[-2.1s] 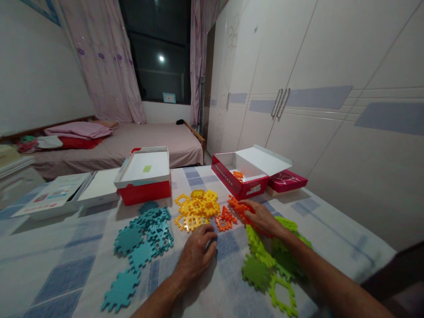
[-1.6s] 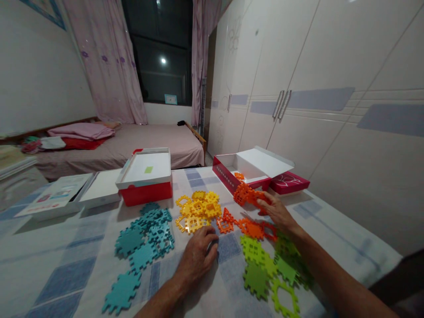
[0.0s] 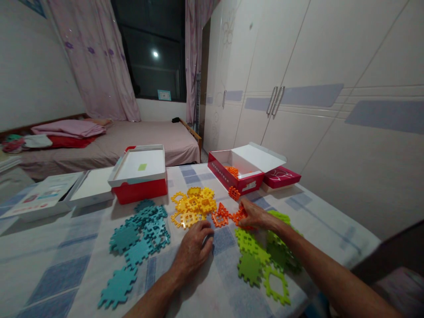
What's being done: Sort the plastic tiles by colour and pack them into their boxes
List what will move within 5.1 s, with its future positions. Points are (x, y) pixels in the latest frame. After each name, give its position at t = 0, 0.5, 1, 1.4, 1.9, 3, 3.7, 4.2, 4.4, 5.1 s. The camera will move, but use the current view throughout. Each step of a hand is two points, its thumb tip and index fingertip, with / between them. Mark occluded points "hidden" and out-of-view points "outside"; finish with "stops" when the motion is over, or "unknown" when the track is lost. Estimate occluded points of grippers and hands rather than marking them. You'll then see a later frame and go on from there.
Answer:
flat orange tiles: (239, 216) (243, 219) (246, 217) (250, 218) (245, 219) (249, 219) (239, 217) (238, 208) hidden hidden
bunch of orange openwork tiles: (221, 216) (221, 216) (221, 216) (221, 216) (221, 216) (221, 216) (221, 216) (221, 216) (224, 208) (229, 223)
lime green square tile: hidden hidden hidden (244, 243) (244, 243) (239, 233) (238, 232) (230, 223) (224, 222) (223, 236)
left hand: (212, 238)/(217, 235) (211, 238)/(217, 235) (211, 238)/(217, 235) (212, 238)/(217, 235) (212, 238)/(217, 236) (212, 238)/(217, 236) (211, 238)/(217, 235) (215, 245)/(224, 230) (214, 246)/(223, 230) (223, 255)/(227, 239)
right hand: (240, 224)/(239, 211) (241, 222)/(240, 214) (241, 215)/(239, 209) (247, 205)/(242, 205) (239, 223)/(237, 213) (254, 214)/(253, 213) (241, 210)/(238, 204) (238, 207)/(240, 209) (227, 209)/(225, 205) (230, 225)/(230, 223)

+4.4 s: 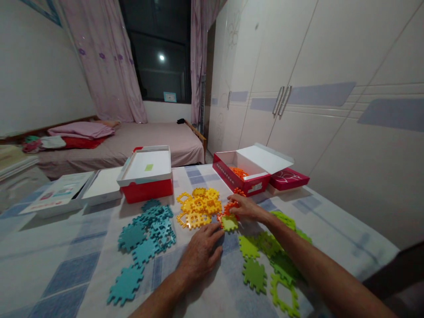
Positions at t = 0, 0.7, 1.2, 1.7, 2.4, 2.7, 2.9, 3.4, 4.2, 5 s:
bunch of orange openwork tiles: (229, 209) (235, 225) (233, 215) (229, 218) (240, 172) stops
lime green square tile: (229, 223) (229, 238) (229, 257) (225, 253) stops
left hand: (219, 248)/(228, 232) (229, 258)/(233, 241) (223, 248)/(227, 252) (222, 243)/(226, 244) (220, 242)/(226, 241) (220, 245)/(226, 242) (220, 247)/(227, 243) (221, 248)/(228, 244) (226, 251)/(233, 243) (192, 240)/(197, 224)
right hand: (232, 210)/(230, 206) (236, 227)/(236, 225) (234, 213)/(231, 206) (228, 230)/(228, 217) (247, 186)/(245, 187) (240, 207)/(237, 203) (238, 199)/(234, 196) (301, 222)/(296, 212) (269, 259)/(273, 239) unknown

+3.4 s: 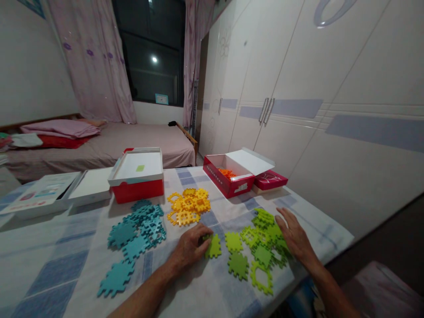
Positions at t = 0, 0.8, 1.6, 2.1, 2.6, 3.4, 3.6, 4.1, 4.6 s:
left hand: (208, 240)/(214, 237) (212, 243)/(219, 236) (182, 234)/(187, 219) (177, 234)/(185, 220) (177, 233)/(184, 223) (177, 236)/(184, 228) (177, 236)/(184, 228) (176, 238)/(184, 233) (173, 242)/(183, 234)
right hand: (277, 215)/(274, 208) (249, 248)/(254, 231) unknown

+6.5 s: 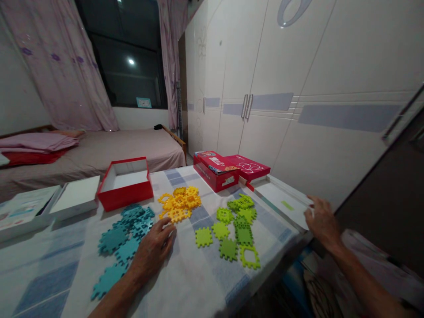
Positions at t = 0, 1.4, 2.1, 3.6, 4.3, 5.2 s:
bunch of green tiles: (242, 205) (273, 176) (271, 194) stops
lime green tiles: (247, 215) (247, 215) (248, 210) (275, 195) hidden hidden
bunch of dark green tiles: (243, 232) (243, 232) (243, 232) (236, 229) (269, 183) (266, 192)

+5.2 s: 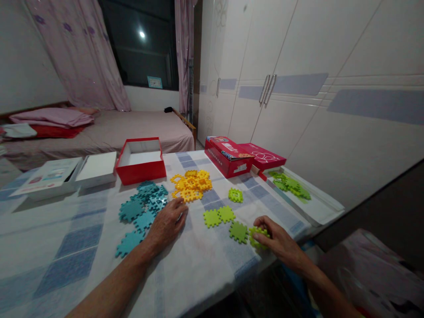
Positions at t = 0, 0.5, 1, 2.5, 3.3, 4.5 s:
lime green frame tile: (259, 237) (242, 230) (240, 232) (283, 170) hidden hidden
dark green square tile: (238, 232) (235, 230) (236, 232) (281, 172) hidden hidden
small lime green openwork tile: (236, 195) (236, 195) (236, 195) (236, 195) (224, 190) (215, 215)
lime green square tile: (227, 214) (227, 214) (227, 214) (227, 214) (227, 214) (214, 220)
right hand: (254, 234)/(255, 231) (238, 236)/(236, 221) (236, 242)/(232, 222) (276, 169)/(289, 163) (225, 192)/(227, 190) (215, 225)/(211, 215)

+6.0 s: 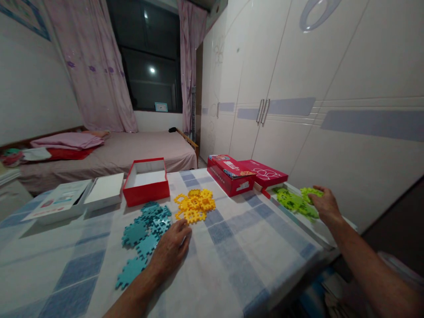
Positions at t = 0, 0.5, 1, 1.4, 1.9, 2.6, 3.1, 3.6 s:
lime green square tile: (310, 194) (311, 204) hidden hidden hidden hidden hidden hidden
small lime green openwork tile: (311, 193) (313, 202) hidden hidden hidden hidden hidden hidden
lime green square tile: (311, 194) (312, 204) hidden hidden hidden hidden hidden hidden

